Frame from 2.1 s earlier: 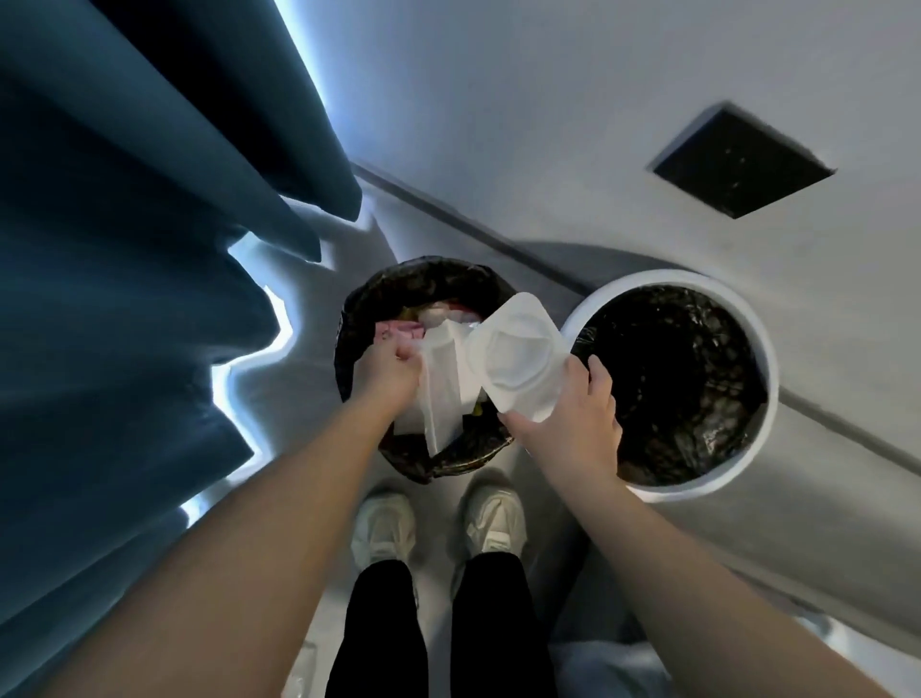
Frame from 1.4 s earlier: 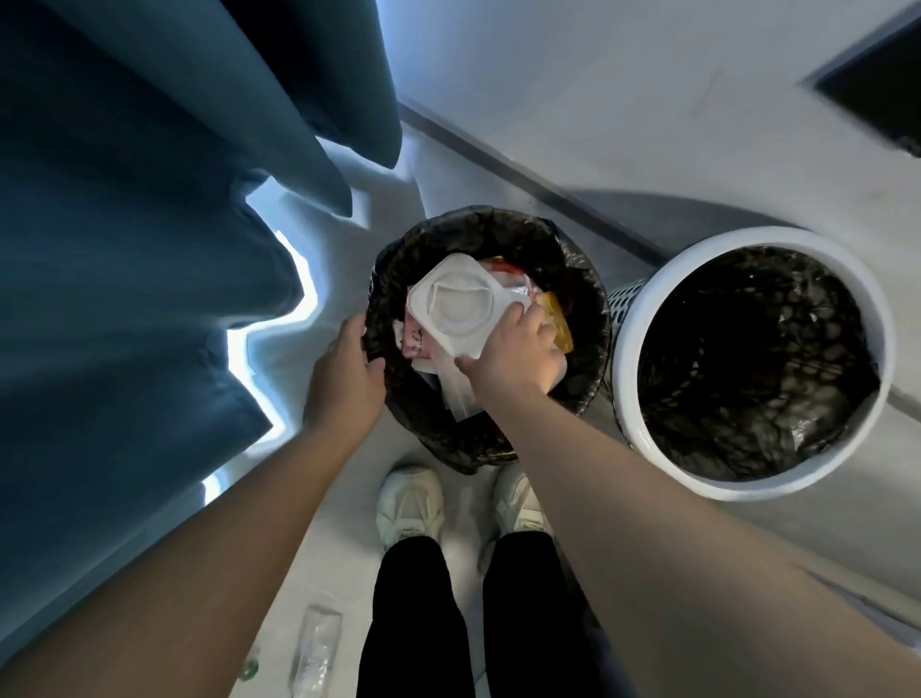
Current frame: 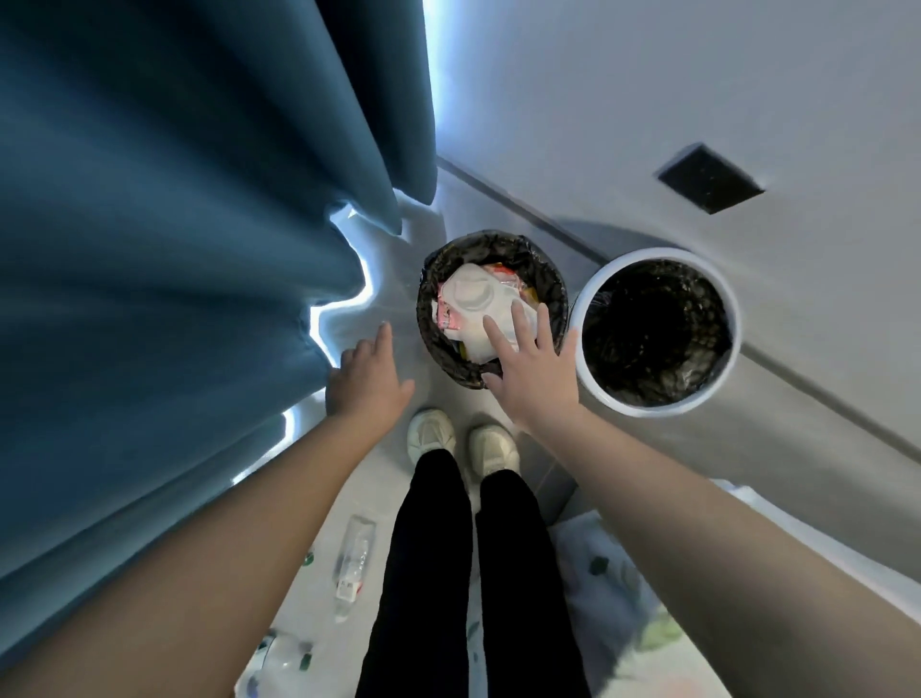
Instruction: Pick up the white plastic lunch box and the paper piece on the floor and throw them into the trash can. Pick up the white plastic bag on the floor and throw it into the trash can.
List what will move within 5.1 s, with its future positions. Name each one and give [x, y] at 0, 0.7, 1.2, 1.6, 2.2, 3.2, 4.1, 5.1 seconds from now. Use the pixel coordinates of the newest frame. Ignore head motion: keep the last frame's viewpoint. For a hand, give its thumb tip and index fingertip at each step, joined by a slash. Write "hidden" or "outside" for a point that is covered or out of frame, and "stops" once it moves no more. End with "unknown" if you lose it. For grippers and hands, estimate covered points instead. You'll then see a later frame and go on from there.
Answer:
crumpled white plastic bag: hidden hidden hidden hidden outside outside [239, 690] outside
left hand: [410, 376]/[380, 319] outside outside outside outside outside [200, 696]/[188, 673] outside
right hand: [483, 368]/[490, 311] outside outside outside outside outside [234, 681]/[239, 668] outside

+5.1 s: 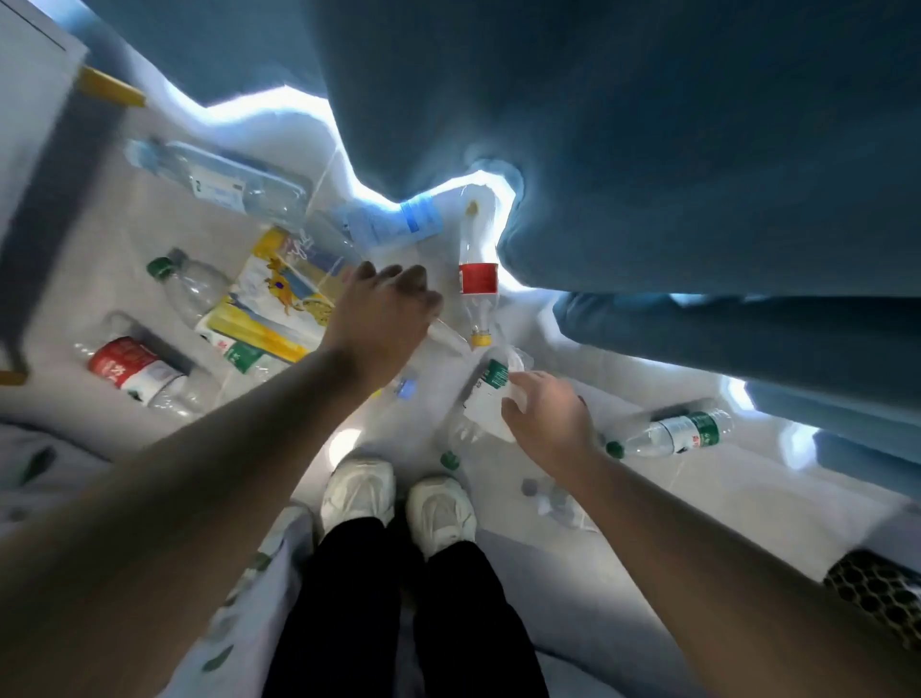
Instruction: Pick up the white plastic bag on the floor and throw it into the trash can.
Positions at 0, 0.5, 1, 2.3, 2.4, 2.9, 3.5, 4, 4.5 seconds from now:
crumpled white plastic bag: [497, 403] hidden hidden outside outside outside outside outside outside
flat white plastic sheet: [439, 334] hidden hidden hidden outside outside outside stops

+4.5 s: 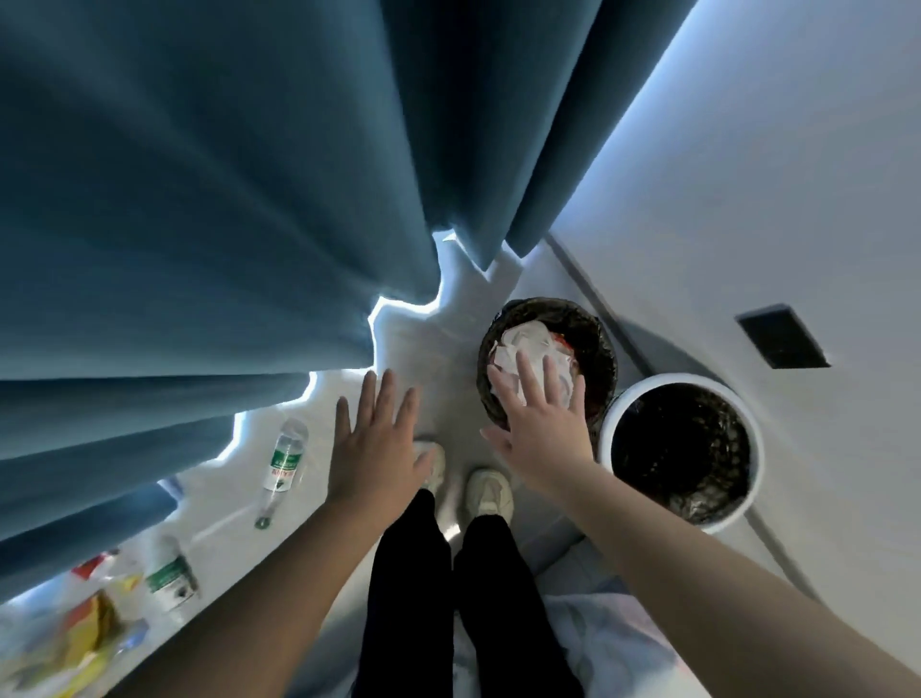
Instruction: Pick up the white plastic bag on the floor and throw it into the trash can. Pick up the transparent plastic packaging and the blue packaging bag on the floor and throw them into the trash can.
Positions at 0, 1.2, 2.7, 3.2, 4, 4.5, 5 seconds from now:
transparent plastic packaging: hidden [31, 643] [31, 643] [38, 630] [42, 653] [36, 669] [30, 675]
blue packaging bag: [50, 581] [50, 581] [50, 581] [50, 581] [57, 591] [41, 598] [42, 600]
left hand: [432, 448]/[412, 387] outside [30, 679]/outside [61, 632]/[25, 631] [33, 666]/[33, 667] [28, 683]/[31, 683] [26, 688]/[29, 693]
right hand: [480, 421]/[492, 360] outside [76, 623]/[46, 608] [77, 597]/[45, 585] [76, 594]/[64, 585] [74, 604]/[49, 591] [66, 610]/[46, 594]

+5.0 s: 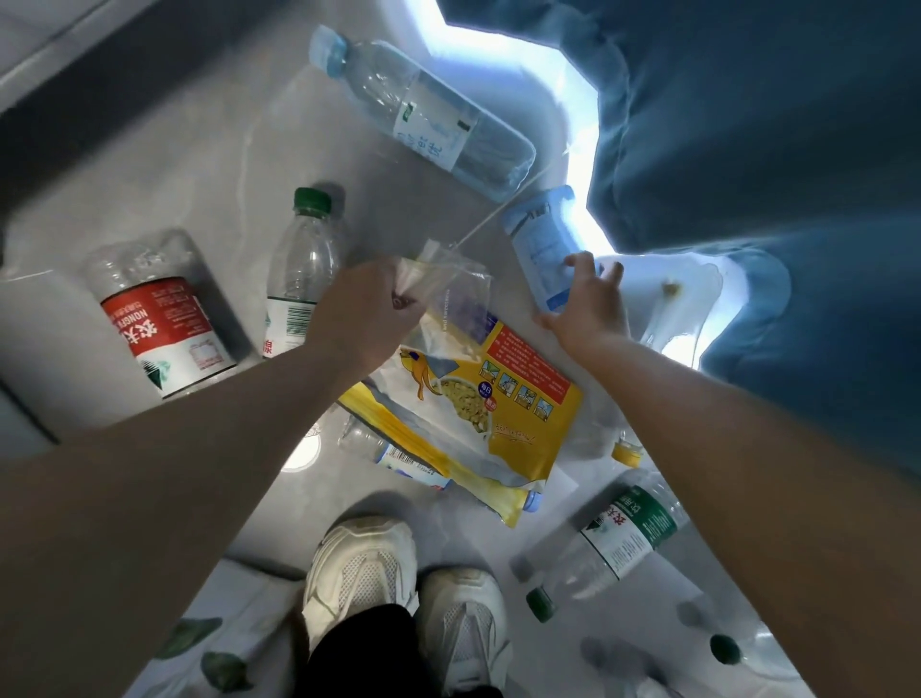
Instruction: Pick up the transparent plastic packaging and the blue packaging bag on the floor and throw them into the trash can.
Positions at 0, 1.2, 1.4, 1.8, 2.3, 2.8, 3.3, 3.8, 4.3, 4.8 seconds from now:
transparent plastic packaging: [449, 299] hidden hidden hidden hidden hidden hidden outside outside outside
blue packaging bag: [547, 252] [851, 600] hidden hidden hidden hidden hidden outside outside outside
right hand: [538, 311]/[565, 264] outside unknown

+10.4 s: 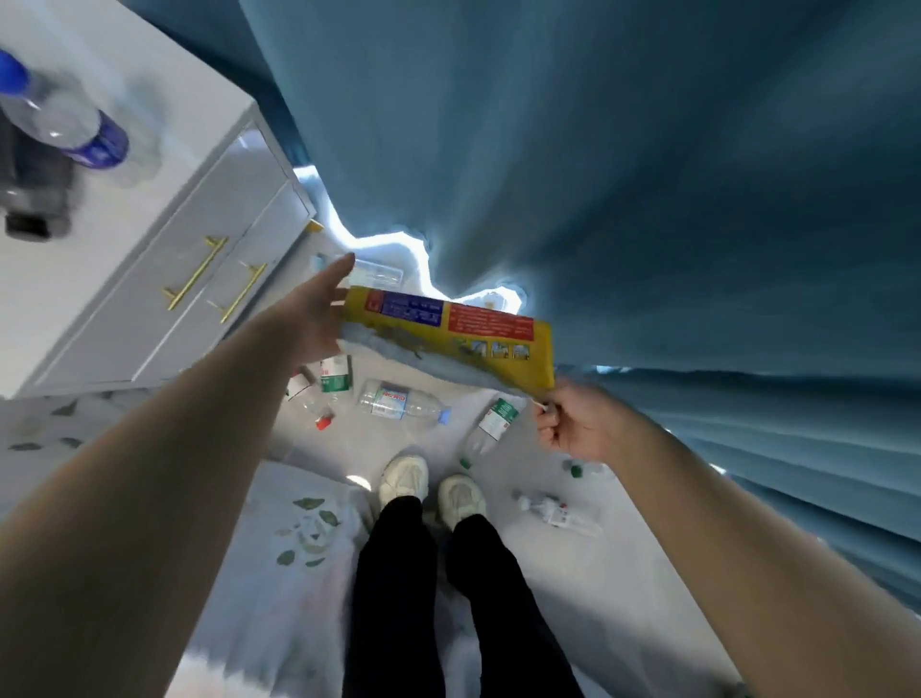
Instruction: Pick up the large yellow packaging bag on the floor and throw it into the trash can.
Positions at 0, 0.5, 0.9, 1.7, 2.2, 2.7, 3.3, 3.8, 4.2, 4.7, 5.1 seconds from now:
large yellow packaging bag: [449, 343] [485, 458] [627, 527] outside outside outside outside outside outside outside outside
black trash can with black liner: [806, 639] [806, 639] [806, 639] [806, 639] [806, 639] [806, 639] [806, 639] [806, 639] [839, 636] [890, 660] outside
left hand: [364, 259]/[383, 293] [386, 354]/[387, 344] [560, 400]/[553, 404] outside outside outside [886, 621]/[882, 616] [873, 625]/[875, 623] outside [875, 627]/[883, 624] [902, 650]/[894, 613]
right hand: [530, 396]/[530, 389] [580, 486]/[585, 468] [622, 473]/[621, 430] outside outside outside [844, 681]/[867, 675] [804, 646]/[837, 644] [856, 657]/[872, 649] outside/[868, 690] outside/[891, 694]

